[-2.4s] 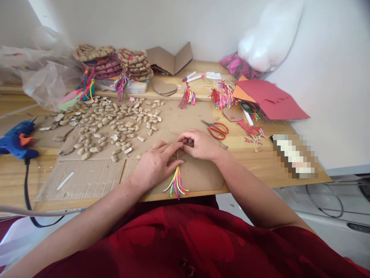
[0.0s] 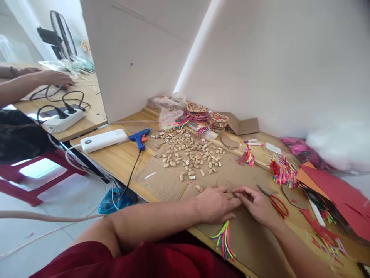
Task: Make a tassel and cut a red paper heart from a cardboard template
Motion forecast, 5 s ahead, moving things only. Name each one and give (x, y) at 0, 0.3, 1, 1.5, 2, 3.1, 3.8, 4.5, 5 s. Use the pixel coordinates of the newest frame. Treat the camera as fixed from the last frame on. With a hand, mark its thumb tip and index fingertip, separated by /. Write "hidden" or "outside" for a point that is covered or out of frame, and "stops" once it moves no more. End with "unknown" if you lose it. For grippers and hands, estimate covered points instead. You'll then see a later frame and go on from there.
right hand: (235, 191)/(232, 192) (209, 165)/(208, 169) (195, 156)/(191, 157) (278, 191)/(274, 192) (285, 179)/(282, 181) (262, 154)/(260, 156) unknown

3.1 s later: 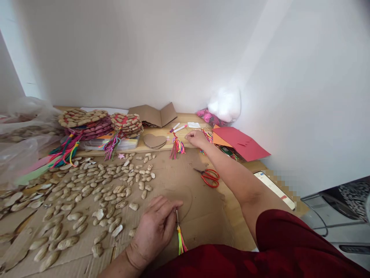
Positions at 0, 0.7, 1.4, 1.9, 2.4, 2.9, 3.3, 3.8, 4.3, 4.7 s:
red tassel with yellow cord: hidden hidden hidden (204, 144) (203, 144) (207, 158) (170, 214) (161, 230) (161, 224) (163, 221)
left hand: (174, 208)/(183, 206) (175, 213)/(183, 211) (174, 214)/(184, 212) (174, 212)/(184, 210) (174, 210)/(184, 209) (170, 201)/(177, 194) (163, 191)/(168, 182) (165, 194)/(169, 189) (169, 197)/(168, 189) (170, 200)/(166, 197)

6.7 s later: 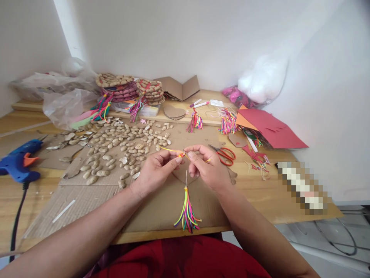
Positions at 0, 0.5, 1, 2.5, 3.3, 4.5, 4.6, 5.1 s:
red tassel with yellow cord: (179, 157) (173, 164) (177, 163) (179, 169) (179, 168) (180, 172) (180, 172) (182, 167)
left hand: (185, 159)/(183, 157) (185, 165)/(181, 153) (185, 165)/(186, 157) (188, 166)/(187, 169) (186, 165)/(185, 171) (187, 167)/(190, 179) (188, 168)/(190, 179) (187, 168)/(186, 179)
right hand: (188, 152)/(185, 152) (182, 157)/(184, 154) (188, 152)/(189, 155) (188, 151)/(189, 154) (187, 152)/(188, 156) (189, 152)/(192, 158) (188, 152)/(192, 158) (184, 154)/(191, 161)

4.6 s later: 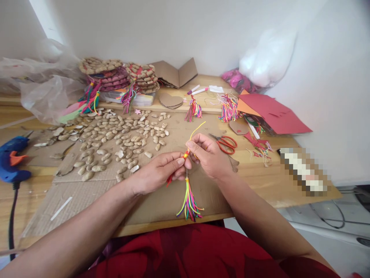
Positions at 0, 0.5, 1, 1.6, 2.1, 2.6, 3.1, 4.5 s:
red tassel with yellow cord: (180, 163) (182, 158) (183, 161) (180, 159) (178, 162) (179, 158) (178, 151) (180, 149)
left hand: (188, 159)/(191, 170) (187, 158)/(187, 170) (187, 161)/(192, 172) (183, 156)/(186, 168) (180, 154)/(187, 166) (184, 156)/(189, 166) (182, 154)/(183, 160) (178, 156)/(180, 158)
right hand: (187, 142)/(192, 148) (184, 144)/(191, 151) (185, 147)/(186, 162) (179, 147)/(184, 153) (184, 151)/(182, 148) (185, 149)/(184, 149) (187, 152)/(185, 151) (186, 152)/(186, 155)

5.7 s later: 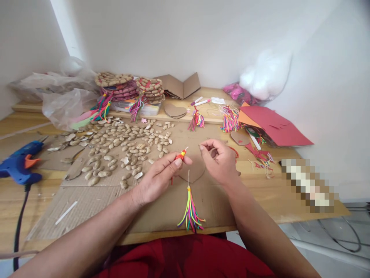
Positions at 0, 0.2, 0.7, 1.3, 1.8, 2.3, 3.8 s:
red tassel with yellow cord: (178, 157) (177, 157) (176, 156) (175, 154) (173, 151) (171, 149) (175, 150)
red-handled scissors: (235, 154) (235, 154) (222, 151) (226, 145) (195, 176) (198, 166) (195, 168)
right hand: (202, 148)/(201, 148) (206, 149)/(204, 149) (223, 152)/(224, 151) (225, 147)/(227, 144) (193, 170)/(187, 180) (192, 162)/(194, 174) (195, 163)/(193, 181)

